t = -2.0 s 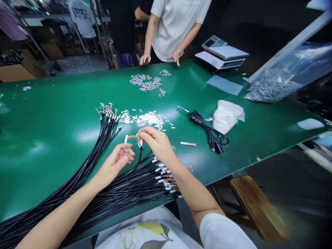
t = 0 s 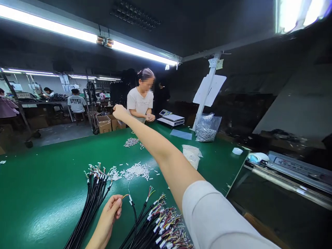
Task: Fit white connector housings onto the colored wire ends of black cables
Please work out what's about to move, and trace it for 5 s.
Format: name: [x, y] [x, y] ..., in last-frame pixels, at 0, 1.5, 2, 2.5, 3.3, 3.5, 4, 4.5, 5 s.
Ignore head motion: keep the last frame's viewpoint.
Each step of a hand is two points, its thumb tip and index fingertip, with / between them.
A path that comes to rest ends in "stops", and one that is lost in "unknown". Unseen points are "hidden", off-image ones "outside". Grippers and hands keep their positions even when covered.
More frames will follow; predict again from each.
right hand: [115, 116]/[113, 113] [109, 105]/[108, 100] [111, 106]/[111, 100] [116, 101]/[116, 97] [122, 107]/[120, 103] [126, 132]/[121, 131] [129, 190]/[129, 193] [132, 190]/[134, 195] [133, 194]/[134, 199]

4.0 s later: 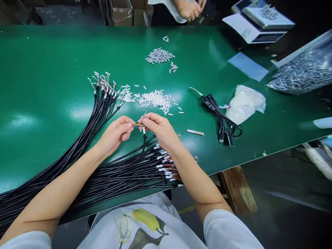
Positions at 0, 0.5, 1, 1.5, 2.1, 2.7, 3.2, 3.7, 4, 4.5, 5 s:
left hand: [134, 125]/[131, 126] [135, 124]/[133, 126] [134, 126]/[139, 132] [139, 126]/[136, 123] [140, 127]/[136, 123] [141, 125]/[134, 122] [141, 129]/[135, 124] [143, 130]/[136, 124] [142, 130]/[136, 130] [141, 130]/[136, 130] [137, 130]/[131, 124]
right hand: [141, 120]/[140, 122] [144, 120]/[146, 126] [145, 125]/[145, 130] [143, 130]/[143, 130] [141, 127]/[142, 128] [143, 126]/[145, 127] [142, 126]/[142, 127] [142, 125]/[142, 126] [140, 126]/[141, 127] [144, 120]/[140, 122] [141, 127]/[139, 128]

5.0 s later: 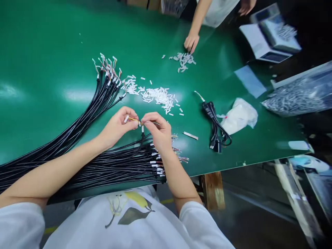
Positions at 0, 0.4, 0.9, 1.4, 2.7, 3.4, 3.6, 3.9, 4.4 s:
left hand: [139, 126]/[134, 120] [141, 126]/[135, 119] [140, 126]/[134, 119] [140, 126]/[138, 120] [139, 119]/[139, 114] [142, 123]/[142, 118] [143, 123]/[142, 121] [144, 123]/[142, 120] [144, 126]/[141, 121]

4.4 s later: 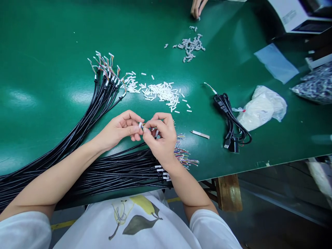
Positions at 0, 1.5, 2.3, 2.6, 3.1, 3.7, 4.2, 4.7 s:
black cable with white connector housing: [142, 145] [142, 145] [143, 145] [144, 146] [150, 150] [150, 155] [144, 150] [142, 146]
left hand: [144, 129]/[141, 122] [141, 122]/[139, 123] [139, 120]/[134, 124] [140, 125]/[135, 130] [141, 122]/[141, 123] [140, 127]/[145, 128] [139, 127]/[137, 131] [143, 128]/[141, 123]
right hand: [147, 128]/[144, 130] [144, 130]/[145, 136] [142, 128]/[143, 123] [143, 127]/[141, 127] [145, 128]/[146, 130] [143, 132]/[146, 129] [143, 129]/[143, 132] [147, 131]/[146, 133]

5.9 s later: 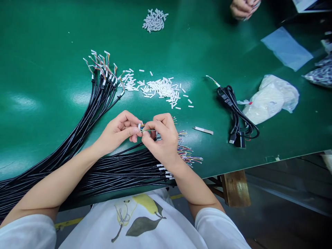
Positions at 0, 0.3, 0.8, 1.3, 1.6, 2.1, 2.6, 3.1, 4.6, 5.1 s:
black cable with white connector housing: [140, 145] [142, 144] [140, 145] [140, 145] [140, 145] [139, 146] [148, 141] [33, 94] hidden hidden
black cable with loose colored wire ends: hidden hidden hidden hidden hidden hidden hidden hidden [128, 128] [144, 162]
left hand: [142, 130]/[138, 125] [140, 128]/[138, 123] [140, 129]/[138, 119] [140, 128]/[139, 121] [140, 128]/[139, 123] [140, 131]/[137, 125] [139, 130]/[144, 118] [48, 112]/[49, 110] [113, 143]/[118, 136] [141, 174]/[141, 170]
right hand: [147, 130]/[145, 133] [146, 129]/[144, 130] [144, 129]/[142, 130] [147, 129]/[145, 132] [147, 128]/[144, 131] [146, 129]/[142, 133] [155, 116]/[154, 119] [167, 108]/[164, 105] [158, 113]/[142, 107] [156, 115]/[142, 121]

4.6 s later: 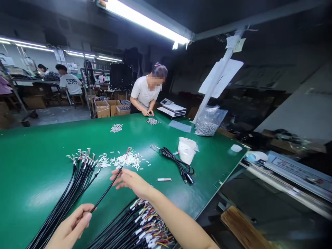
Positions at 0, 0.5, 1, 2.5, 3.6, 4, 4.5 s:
black cable with loose colored wire ends: [104, 195] [116, 214] [114, 229] [117, 215] stops
left hand: [91, 211]/[94, 210] [115, 228]/[117, 240] [111, 190]/[107, 191] [110, 181]/[110, 182] [114, 190]/[110, 191] [106, 179]/[110, 182] [114, 185]/[111, 186]
right hand: [119, 173]/[112, 174] [116, 172]/[112, 181] [105, 201]/[104, 210] [110, 193]/[116, 191] [112, 191]/[117, 189] [112, 191]/[116, 191] [110, 194]/[116, 193]

